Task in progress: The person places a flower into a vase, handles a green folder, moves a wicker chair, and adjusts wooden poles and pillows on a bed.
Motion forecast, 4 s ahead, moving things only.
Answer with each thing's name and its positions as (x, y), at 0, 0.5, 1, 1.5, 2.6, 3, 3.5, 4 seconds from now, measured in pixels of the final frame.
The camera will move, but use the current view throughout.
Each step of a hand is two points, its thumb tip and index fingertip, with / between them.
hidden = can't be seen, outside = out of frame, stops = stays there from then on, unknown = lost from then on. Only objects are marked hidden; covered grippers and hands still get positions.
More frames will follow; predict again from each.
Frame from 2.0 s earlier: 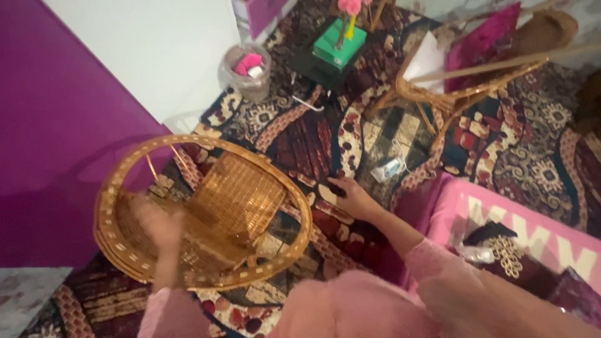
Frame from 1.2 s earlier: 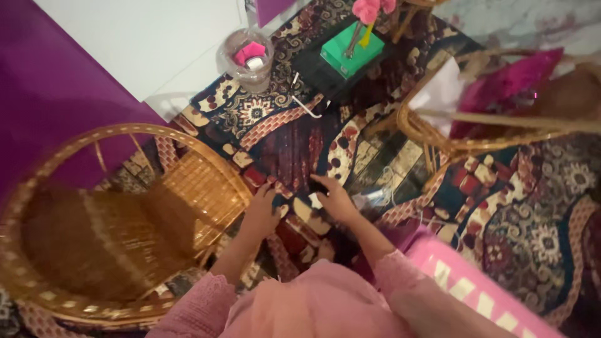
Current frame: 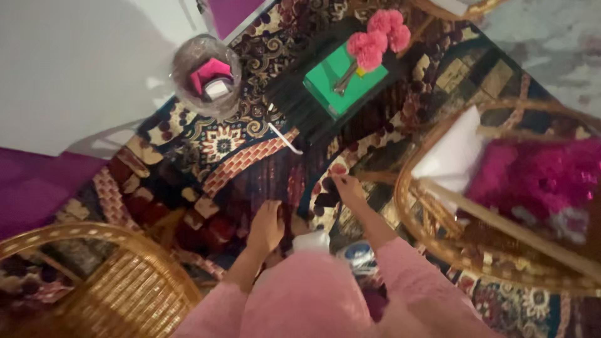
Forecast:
mauve glass vase with pink flowers: (355, 68) (355, 58) (323, 80) (144, 299) outside outside outside outside
small black cloth: (331, 186) (338, 83) hidden hidden outside outside outside outside
left hand: (279, 217)/(279, 201) (273, 217)/(268, 200) (270, 206)/(264, 193) (205, 290)/(192, 270) outside outside outside outside
right hand: (334, 177)/(336, 180) (346, 72)/(357, 67) (310, 98)/(308, 90) (180, 256)/(178, 239) outside outside outside outside

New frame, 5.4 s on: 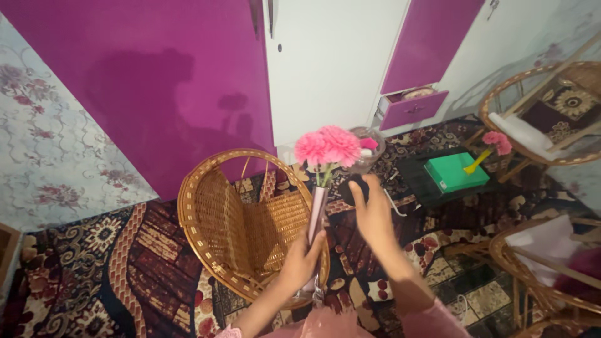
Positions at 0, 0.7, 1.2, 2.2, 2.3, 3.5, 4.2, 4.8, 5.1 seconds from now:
mauve glass vase with pink flowers: (319, 197) (311, 187) (303, 199) (251, 205) (242, 206) (221, 198) (294, 229) (290, 220) (292, 217)
small black cloth: (355, 191) (321, 192) (321, 186) (295, 244) (295, 255) (292, 274) (301, 225) stops
left hand: (321, 235)/(314, 224) (322, 233)/(307, 218) (312, 223)/(319, 221) (264, 224)/(281, 226) (256, 224)/(275, 225) (243, 217)/(253, 218) (286, 243)/(297, 273) (304, 266)/(300, 264) (306, 266)/(299, 251)
right hand: (349, 186)/(356, 181) (324, 218)/(313, 197) (319, 209)/(311, 191) (321, 276)/(293, 260) (324, 287)/(294, 272) (295, 270)/(291, 275) (310, 233)/(300, 233) (298, 234)/(293, 231) (301, 223)/(295, 220)

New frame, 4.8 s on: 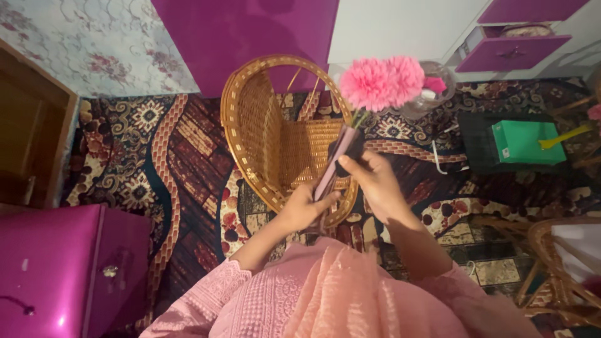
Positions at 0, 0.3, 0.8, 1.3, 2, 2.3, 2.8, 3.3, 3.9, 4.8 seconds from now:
mauve glass vase with pink flowers: (346, 139) (348, 136) (356, 134) (366, 126) (358, 132) (361, 138) (342, 180) (323, 156) (355, 149) (355, 149)
small black cloth: (347, 150) (351, 149) (357, 135) (362, 138) (362, 144) (347, 162) hidden hidden (348, 182) (526, 188)
left hand: (337, 195)/(333, 193) (340, 196)/(337, 180) (323, 203)/(316, 220) (351, 178)/(346, 180) (349, 186)/(345, 192) (344, 188)/(339, 190) (314, 204)/(312, 197) (291, 201)/(290, 198) (305, 192)/(304, 189) (497, 175)/(504, 165)
right hand: (343, 162)/(338, 157) (351, 152)/(345, 147) (370, 140)/(359, 133) (357, 143)/(350, 137) (358, 152)/(353, 148) (339, 167)/(346, 149) (338, 190)/(345, 184) (320, 173)/(325, 171) (346, 185)/(351, 186) (536, 181)/(544, 191)

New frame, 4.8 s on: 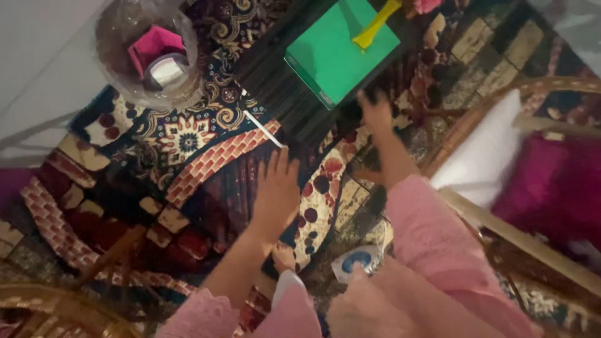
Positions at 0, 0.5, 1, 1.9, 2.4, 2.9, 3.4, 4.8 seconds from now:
yellow vase with pink flowers: (387, 13) (394, 18) (338, 140) hidden hidden hidden hidden hidden
small black cloth: (355, 108) (385, 32) (338, 120) outside hidden hidden hidden hidden
left hand: (295, 185)/(294, 159) (262, 202)/(260, 182) (249, 268)/(240, 244) outside outside outside outside outside
right hand: (359, 96)/(377, 93) (389, 11)/(405, 8) (361, 135)/(350, 117) outside unknown

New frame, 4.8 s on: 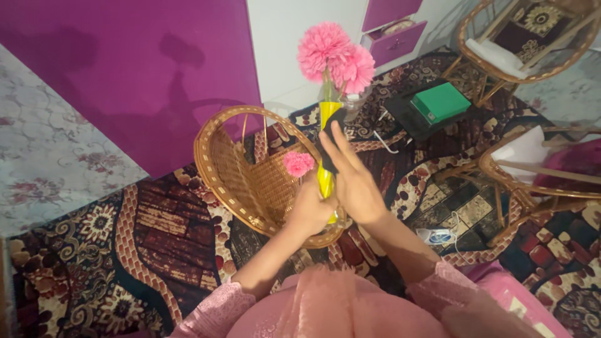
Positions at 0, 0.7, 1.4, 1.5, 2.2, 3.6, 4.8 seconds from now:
yellow vase with pink flowers: (330, 115) (339, 116) (352, 122) (335, 117) (276, 99) (299, 188) (253, 213)
small black cloth: (332, 141) (348, 147) (355, 150) (342, 154) (326, 175) hidden hidden
left hand: (335, 191)/(331, 176) (341, 183)/(337, 182) (341, 187)/(336, 182) (331, 179)/(331, 174) (304, 155)/(301, 155) (306, 207)/(307, 200) (247, 232)/(245, 221)
right hand: (345, 173)/(325, 137) (342, 148)/(334, 135) (349, 146)/(341, 143) (333, 157)/(329, 151) (332, 187)/(332, 174) (299, 213)/(294, 192) (259, 216)/(261, 214)

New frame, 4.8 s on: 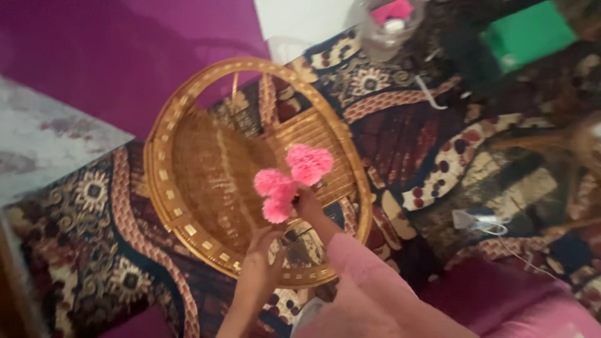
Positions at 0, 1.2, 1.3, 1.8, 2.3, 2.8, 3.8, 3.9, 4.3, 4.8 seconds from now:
yellow vase with pink flowers: (285, 199) (295, 169) stops
small black cloth: hidden (542, 221) (541, 194) (562, 139) (556, 105) (560, 64) (557, 67) (564, 69) (592, 49) outside
green folder stack: (528, 37) (528, 37) (528, 37) (528, 37) (528, 37) (528, 37) (516, 47) (521, 47) (544, 67) outside
left hand: (282, 251)/(278, 234) (462, 212)/(460, 186) (469, 187)/(465, 165) (477, 109)/(475, 102) (472, 99)/(469, 97) (504, 62)/(498, 66) (503, 52)/(479, 59) (503, 53)/(483, 57) (515, 68)/(484, 64) (586, 11)/outside
right hand: (291, 196)/(292, 192) (549, 224)/(534, 208) (550, 197)/(539, 184) (573, 136)/(562, 131) (575, 95)/(562, 99) (568, 51)/(564, 58) (553, 52)/(548, 69) (558, 55)/(553, 69) (586, 86)/(576, 106) outside

